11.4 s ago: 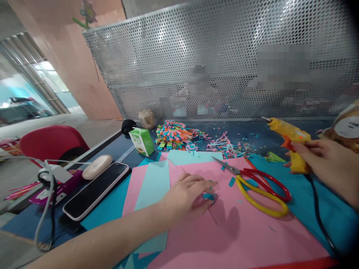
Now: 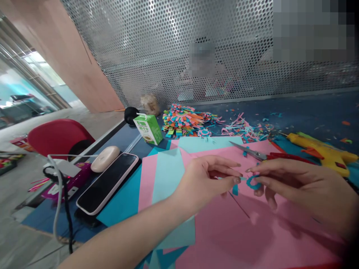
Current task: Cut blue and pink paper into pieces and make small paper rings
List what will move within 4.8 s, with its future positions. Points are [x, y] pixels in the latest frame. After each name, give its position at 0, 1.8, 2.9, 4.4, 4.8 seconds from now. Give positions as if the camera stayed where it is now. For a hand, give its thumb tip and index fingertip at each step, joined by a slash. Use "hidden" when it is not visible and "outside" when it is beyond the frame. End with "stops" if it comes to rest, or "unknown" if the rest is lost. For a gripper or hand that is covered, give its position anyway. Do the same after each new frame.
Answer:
left hand: [242, 181]/[241, 169] [251, 190]/[243, 167] [254, 190]/[247, 170] [247, 177]/[243, 162] [249, 183]/[240, 158]

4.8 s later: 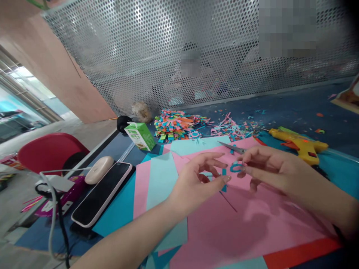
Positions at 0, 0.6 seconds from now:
left hand: [233, 179]/[225, 157] [219, 175]/[225, 166]

